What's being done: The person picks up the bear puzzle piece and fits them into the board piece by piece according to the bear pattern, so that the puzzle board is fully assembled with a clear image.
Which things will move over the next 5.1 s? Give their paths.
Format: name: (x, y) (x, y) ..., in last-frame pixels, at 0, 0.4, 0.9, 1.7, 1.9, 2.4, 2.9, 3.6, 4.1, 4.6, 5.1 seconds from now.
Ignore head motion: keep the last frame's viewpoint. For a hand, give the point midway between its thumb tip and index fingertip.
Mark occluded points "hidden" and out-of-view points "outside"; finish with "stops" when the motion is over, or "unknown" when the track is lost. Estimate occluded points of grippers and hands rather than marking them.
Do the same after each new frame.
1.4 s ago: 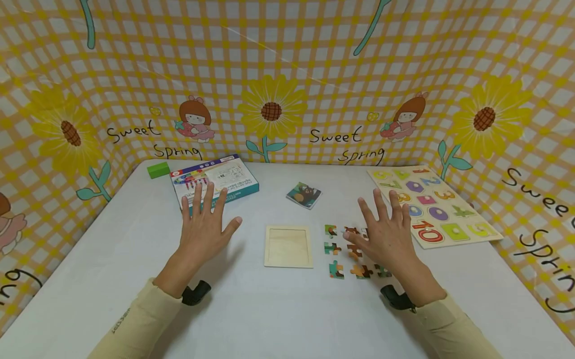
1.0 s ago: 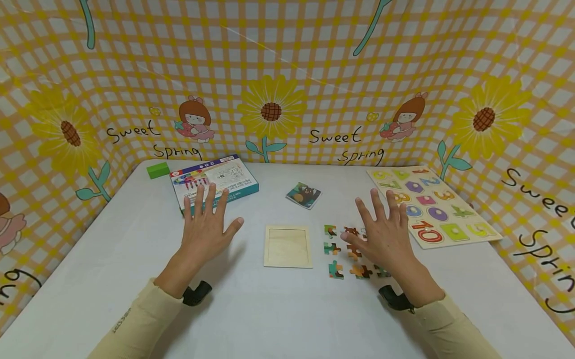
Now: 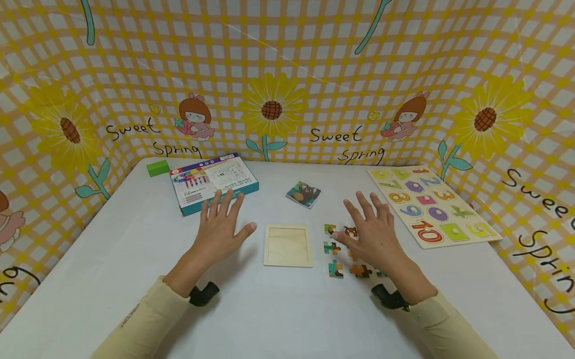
right hand: (355, 217) (351, 220) (348, 221) (347, 223) (348, 224) (346, 225) (347, 228) stops

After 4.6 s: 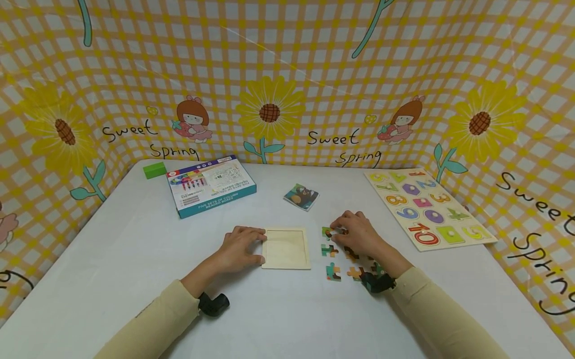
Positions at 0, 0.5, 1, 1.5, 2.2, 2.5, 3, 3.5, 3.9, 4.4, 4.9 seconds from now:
green corner puzzle piece: (327, 231) (326, 231) (323, 228) (311, 228) (284, 232) (277, 234) (274, 235) stops
right hand: (346, 232) (346, 231) (342, 226) (330, 228) (305, 232) (297, 233) stops

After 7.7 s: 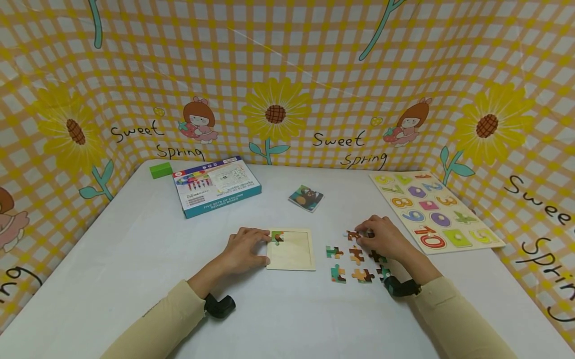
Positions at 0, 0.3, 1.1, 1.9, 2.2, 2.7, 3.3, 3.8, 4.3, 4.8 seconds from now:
orange-brown bear face puzzle piece: (354, 235) (354, 236) (351, 233) (324, 231) (309, 233) (293, 233) (289, 235) stops
right hand: (371, 234) (371, 234) (369, 233) (343, 231) (329, 233) (313, 234) (310, 234) stops

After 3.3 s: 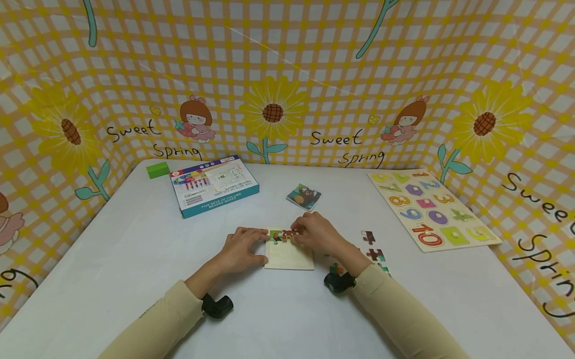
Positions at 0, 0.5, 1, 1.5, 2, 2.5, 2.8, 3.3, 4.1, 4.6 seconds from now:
left hand: (284, 248) (285, 248) (286, 243) (293, 233) (298, 234) stops
right hand: (308, 233) (307, 234) (306, 235) (306, 235) (306, 235) (306, 235) (307, 235) (306, 235) (329, 226) (365, 226)

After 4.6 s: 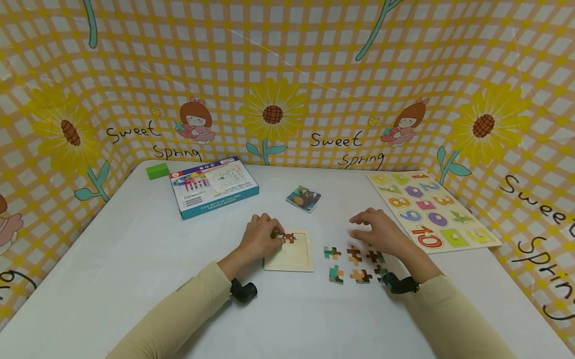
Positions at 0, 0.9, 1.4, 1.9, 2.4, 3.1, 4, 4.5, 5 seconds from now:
dark brown and white corner puzzle piece: hidden (367, 238) (368, 238) (368, 238) (364, 233) (327, 232) (300, 231) (299, 235) (300, 237)
right hand: (365, 227) (384, 236) (384, 237) (385, 238) (382, 233) (346, 232) (320, 230) (320, 234) (319, 235)

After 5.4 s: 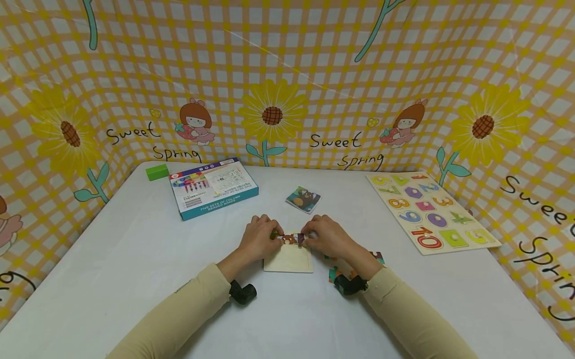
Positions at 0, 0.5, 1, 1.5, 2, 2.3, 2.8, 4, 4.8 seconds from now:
left hand: (298, 237) (306, 236) (310, 237) (310, 238) (310, 238) (310, 238) (302, 236) (284, 248) (284, 248)

